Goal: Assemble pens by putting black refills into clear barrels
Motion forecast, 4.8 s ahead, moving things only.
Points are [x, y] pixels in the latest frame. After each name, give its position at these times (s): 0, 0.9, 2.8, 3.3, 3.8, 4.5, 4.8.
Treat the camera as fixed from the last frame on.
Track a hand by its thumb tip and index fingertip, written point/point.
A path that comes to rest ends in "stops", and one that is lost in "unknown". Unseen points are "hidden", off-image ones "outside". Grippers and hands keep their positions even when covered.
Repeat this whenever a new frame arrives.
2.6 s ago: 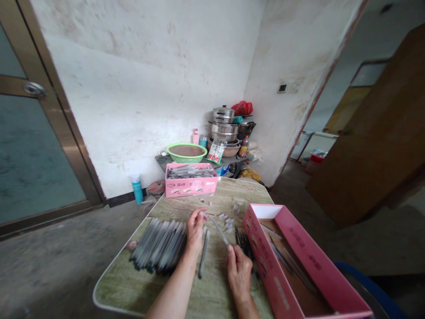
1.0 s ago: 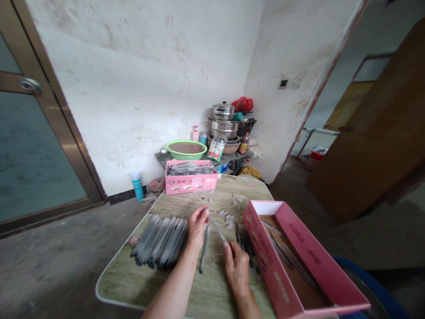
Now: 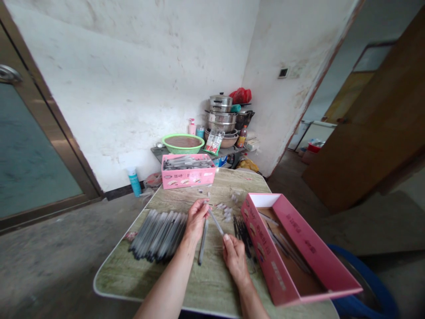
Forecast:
clear pen barrel: hidden hidden hidden [282, 226] [241, 241] [243, 233] [219, 220]
left hand: [209, 204]/[208, 201] [204, 203]/[205, 199] [222, 234]/[230, 235] [220, 233]/[227, 235] [220, 226]/[225, 224] [243, 237]/[245, 238] [224, 218]/[224, 223]
right hand: [225, 236]/[226, 251] [225, 235]/[221, 251] [292, 248]/[286, 246] [287, 230]/[291, 235] [235, 251]/[236, 257] [238, 247]/[237, 247] [251, 249]/[249, 243]

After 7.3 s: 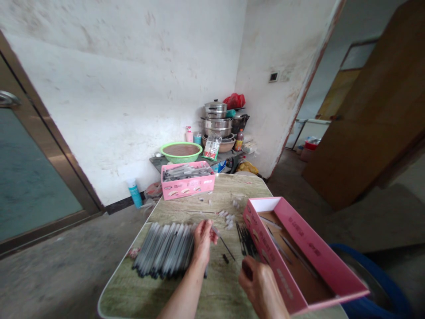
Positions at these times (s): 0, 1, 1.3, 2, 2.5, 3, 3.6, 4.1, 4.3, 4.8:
clear pen barrel: [213, 228] [213, 225] [215, 226] [216, 227] [218, 227] [221, 230] stops
small black pen tip: [226, 259] [227, 255] [231, 248] [233, 248] [237, 241] stops
left hand: [211, 221]/[213, 225] [215, 223]/[215, 224] [218, 224]/[217, 226] [219, 225]/[217, 227] [220, 226]/[219, 227] [223, 228]/[222, 228] stops
right hand: [245, 270]/[244, 280] [229, 257]/[226, 259] [233, 241]/[233, 248] [235, 246]/[237, 249] [239, 240]/[239, 242] [238, 240]/[238, 240] [239, 240]/[239, 241] [245, 239]/[239, 248] [243, 241]/[240, 243] [240, 241]/[238, 244]

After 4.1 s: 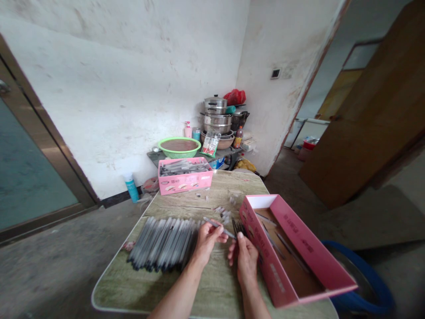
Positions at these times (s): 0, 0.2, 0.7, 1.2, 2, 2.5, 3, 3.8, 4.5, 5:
clear pen barrel: [220, 228] [219, 227] [219, 228] [220, 228] [219, 228] [221, 230] [234, 223] [226, 229] [220, 228] [221, 229]
small clear end cap: hidden hidden hidden hidden hidden hidden hidden [207, 206] [211, 212] [214, 213]
right hand: [240, 235]/[234, 243] [238, 236]/[235, 238] [236, 237]/[234, 240] [238, 236]/[233, 243] [236, 237]/[232, 243] [229, 239]/[226, 246] [241, 237]/[236, 247] [234, 241]/[230, 252] [229, 242]/[226, 248] [230, 243]/[229, 255]

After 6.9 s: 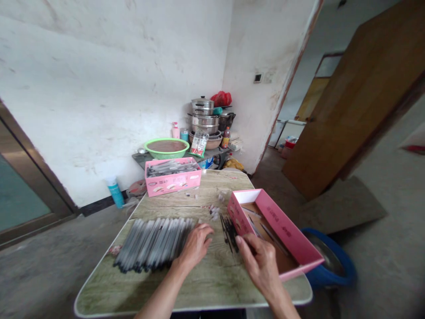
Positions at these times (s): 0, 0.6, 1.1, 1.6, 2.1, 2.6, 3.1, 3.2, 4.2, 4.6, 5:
clear pen barrel: hidden [254, 214] [251, 209] [217, 234] [222, 231] [227, 230] [223, 232] [224, 231] [234, 206] [232, 204] [221, 212]
left hand: [209, 239]/[216, 235] [210, 239]/[216, 243] [210, 239]/[215, 243] [208, 225]/[213, 222] [221, 232]/[222, 234] [222, 223]/[224, 222] [220, 223]/[221, 224] [220, 225]/[221, 223] [216, 228]/[215, 231] [217, 231]/[216, 235] [210, 221]/[210, 224]
right hand: [239, 239]/[243, 253] [264, 230]/[261, 230] [260, 213]/[260, 216] [219, 252]/[219, 255] [221, 249]/[220, 252] [225, 246]/[224, 250] [223, 247]/[222, 250] [223, 248]/[222, 250] [230, 210]/[229, 216] [229, 206]/[229, 213] [217, 214]/[219, 222]

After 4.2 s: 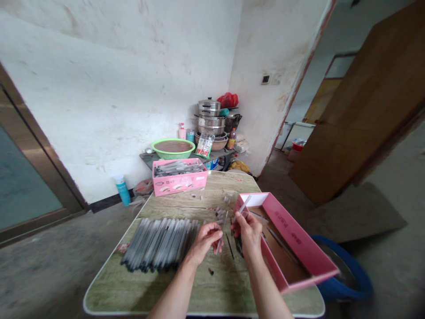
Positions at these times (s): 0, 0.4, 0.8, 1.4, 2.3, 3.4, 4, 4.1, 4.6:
clear pen barrel: [242, 209] [240, 207] [228, 215] [214, 229] [211, 230] [212, 227] [213, 229] stops
small black pen tip: [211, 272] [211, 272] [211, 272] [211, 272] [216, 254] [219, 244] [222, 242] stops
left hand: [223, 231]/[221, 234] [225, 235]/[223, 238] [217, 224]/[217, 226] [215, 221]/[216, 215] [210, 219]/[210, 210] [210, 220]/[207, 210] [209, 220]/[209, 214] stops
right hand: [238, 213]/[237, 220] [236, 209]/[237, 217] [224, 217]/[226, 226] [212, 234]/[216, 243] [216, 252]/[223, 252] [219, 243]/[222, 248] stops

